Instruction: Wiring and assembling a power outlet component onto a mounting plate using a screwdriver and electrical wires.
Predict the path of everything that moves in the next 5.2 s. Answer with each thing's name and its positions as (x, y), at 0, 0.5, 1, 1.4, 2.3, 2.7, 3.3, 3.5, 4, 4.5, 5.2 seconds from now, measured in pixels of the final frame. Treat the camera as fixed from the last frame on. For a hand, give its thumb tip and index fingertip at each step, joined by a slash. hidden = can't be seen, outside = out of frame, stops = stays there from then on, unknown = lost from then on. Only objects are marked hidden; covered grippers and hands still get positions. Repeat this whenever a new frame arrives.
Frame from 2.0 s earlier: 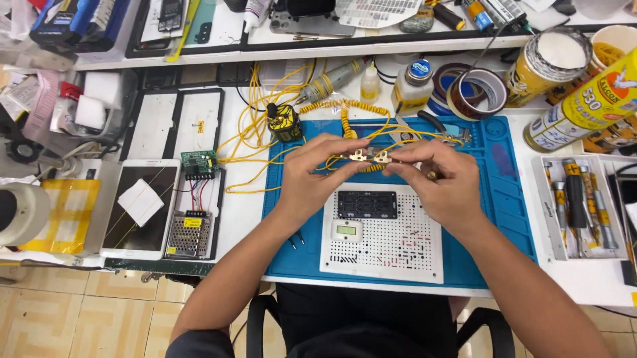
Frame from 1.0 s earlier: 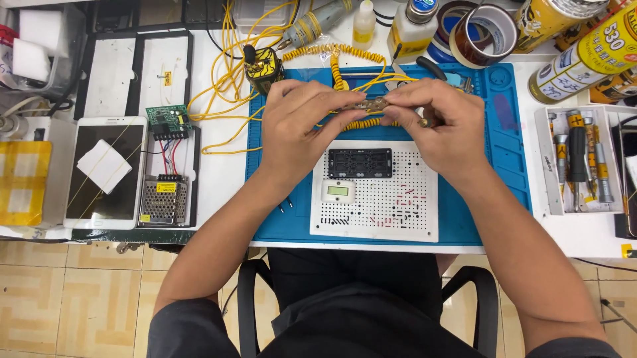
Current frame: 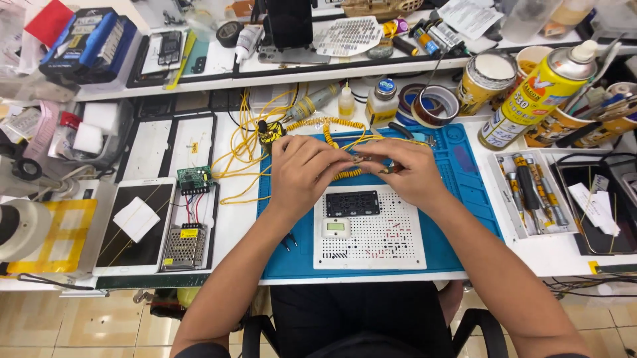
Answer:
brass contact strip: (359, 159) (355, 151) (347, 161) (348, 170) (356, 174) (347, 176) (342, 175) (348, 187) (346, 196) stops
small orange and green screwdriver: (392, 167) (396, 157) (385, 161) (383, 165) (388, 171) (386, 172) (381, 174) (380, 181) (374, 194) (372, 196) (369, 196)
left hand: (348, 159)/(347, 155) (342, 164)/(346, 149) (336, 159)/(335, 153) (340, 177)/(340, 170) (342, 177)/(348, 168) (339, 181)/(344, 169) (337, 184)/(343, 171) (336, 186)/(341, 176) (335, 176)/(336, 178) (340, 186)/(340, 186) (337, 186)/(340, 187)
right hand: (361, 158)/(356, 143) (372, 152)/(364, 144) (366, 159)/(355, 144) (364, 172)/(353, 163) (370, 177)/(359, 170) (369, 181)/(357, 175) (367, 187)/(358, 178) (367, 187)/(357, 182) (378, 195)/(352, 191) stops

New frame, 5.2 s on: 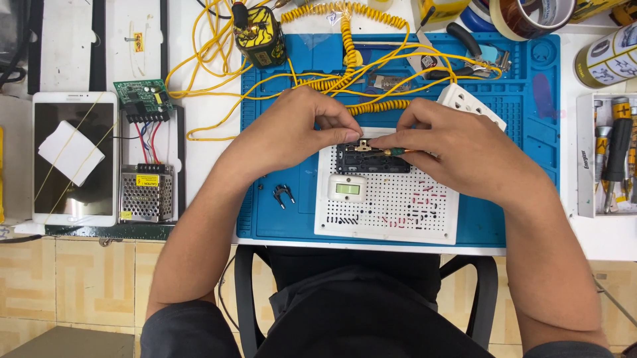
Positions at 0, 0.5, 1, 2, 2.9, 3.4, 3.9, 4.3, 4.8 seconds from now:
brass contact strip: (363, 147) (369, 149) (377, 145) (377, 146) (388, 147) (386, 147) (383, 147) (388, 147) (388, 146)
small orange and green screwdriver: (400, 151) (401, 152) (414, 144) (413, 144) (424, 130) (420, 129) (418, 129) (418, 128) (413, 134)
left hand: (359, 138)/(363, 137) (369, 148)/(370, 144) (369, 149)/(369, 145) (374, 145)/(365, 146) (386, 151)/(375, 149) (387, 152)/(375, 150) (385, 153)/(373, 152) (391, 151)/(381, 147) (389, 150)/(377, 148)
right hand: (407, 151)/(373, 139) (407, 157)/(373, 141) (408, 153)/(398, 147) (407, 152)/(390, 143) (400, 149)/(394, 144) (396, 146)/(397, 148) (392, 147)/(403, 156) (392, 147)/(398, 153) (391, 148)/(416, 153)

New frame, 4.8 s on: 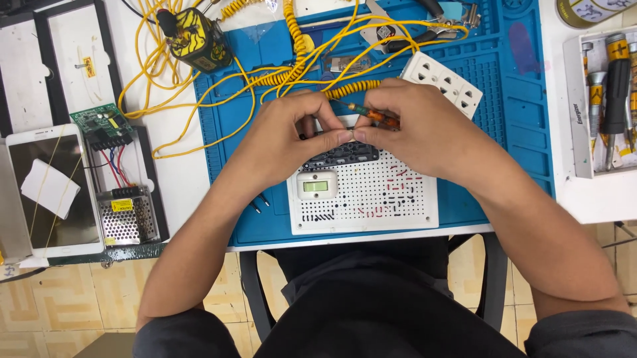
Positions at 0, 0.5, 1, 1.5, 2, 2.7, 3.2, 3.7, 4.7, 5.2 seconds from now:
brass contact strip: (350, 133) (353, 132) (348, 136) (343, 141) (366, 138) (354, 143) (343, 148) (317, 83) (334, 145) (332, 137)
small orange and green screwdriver: (376, 115) (384, 110) (383, 107) (386, 121) (382, 120) (366, 150) (402, 152) (411, 48) (394, 163) (380, 161)
left hand: (350, 138)/(335, 138) (353, 135)/(347, 130) (356, 134)/(342, 137) (348, 156)/(353, 132) (347, 145)/(353, 135) (336, 146)/(350, 137) (329, 146)/(331, 125) (286, 97)/(279, 77) (279, 122)/(289, 94) (292, 118)/(298, 106)
right hand: (357, 134)/(382, 136) (358, 131)/(363, 137) (358, 136)/(359, 137) (366, 134)/(375, 142) (370, 150)/(374, 129) (383, 147)/(368, 138) (371, 149)/(363, 133) (354, 65)/(340, 54) (395, 129)/(350, 136) (372, 132)/(348, 127)

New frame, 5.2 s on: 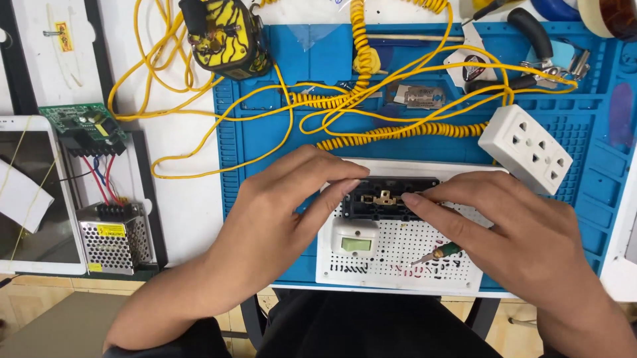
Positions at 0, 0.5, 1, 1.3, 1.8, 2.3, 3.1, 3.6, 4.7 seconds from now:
brass contact strip: (386, 199) (381, 193) (380, 192) (379, 192) (378, 192) (383, 190) (396, 195) (396, 189) (404, 200)
small orange and green screwdriver: (447, 250) (431, 242) (428, 240) (429, 240) (426, 242) (420, 247) (436, 259) (445, 254) (429, 239)
left hand: (352, 189)/(362, 174) (360, 194)/(369, 179) (361, 196)/(375, 176) (361, 192)/(374, 174) (360, 189)/(372, 174) (380, 195)/(380, 177) (387, 193)/(386, 181) (380, 207)/(402, 190) (375, 227)/(404, 212)
right hand: (437, 204)/(411, 196) (428, 196)/(403, 186) (427, 194)/(400, 186) (423, 196)/(399, 186) (425, 200)/(400, 190) (425, 212)/(400, 190) (459, 233)/(421, 200) (474, 222)/(427, 190) (447, 217)/(418, 202)

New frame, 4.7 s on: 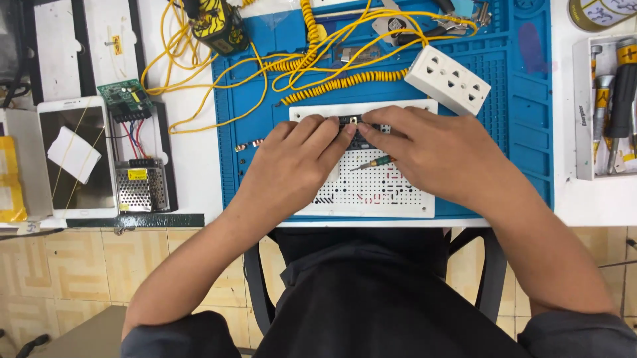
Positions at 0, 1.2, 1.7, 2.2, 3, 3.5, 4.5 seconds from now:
white perforated mounting plate with black socket base: (362, 161) (362, 161) (362, 161) (362, 161) (381, 179) (386, 212) (387, 235)
brass contact strip: (350, 121) hidden (336, 146) stops
small orange and green screwdriver: (381, 161) (359, 184) (426, 145) (411, 158) (387, 278) (416, 336) (408, 357)
left hand: (330, 145)/(349, 128) (324, 159)/(337, 140) outside outside (325, 251)/(256, 164) (337, 264)/(310, 237) (357, 291)/(309, 278)
right hand: (394, 142)/(366, 129) (364, 155)/(347, 160) (422, 138)/(388, 125) (382, 163)/(400, 111) (361, 253)/(376, 227) (372, 291)/(390, 272) (374, 297)/(384, 293)

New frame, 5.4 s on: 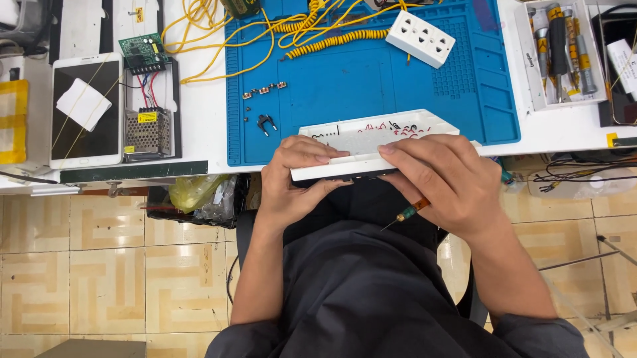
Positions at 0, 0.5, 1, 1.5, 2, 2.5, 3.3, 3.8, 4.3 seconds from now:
white perforated mounting plate with black socket base: (380, 158) (382, 153) (381, 145) (378, 119) (380, 102) (350, 126) (354, 101) stops
brass contact strip: (264, 91) (264, 91) (264, 91) (264, 91) (264, 91) (264, 91) (264, 92) (295, 75) (334, 75)
small orange and green screwdriver: (410, 211) (403, 197) (402, 197) (412, 158) (395, 117) (386, 195) (395, 158) (425, 89) (389, 77)
left hand: (348, 182)/(320, 164) (349, 177)/(322, 157) (357, 166)/(325, 145) (341, 142)/(319, 107) (325, 68)/(305, 24) (311, 91)/(276, 58) (249, 98)/(246, 88) (278, 84)/(274, 75) (317, 76)/(318, 53)
right hand: (386, 168)/(386, 148) (374, 169)/(383, 137) (376, 158)/(384, 132) (380, 125)/(382, 94) (376, 134)/(357, 36) (367, 186)/(367, 148) (389, 148)/(378, 124) (392, 77)/(385, 71) (359, 61)/(352, 58)

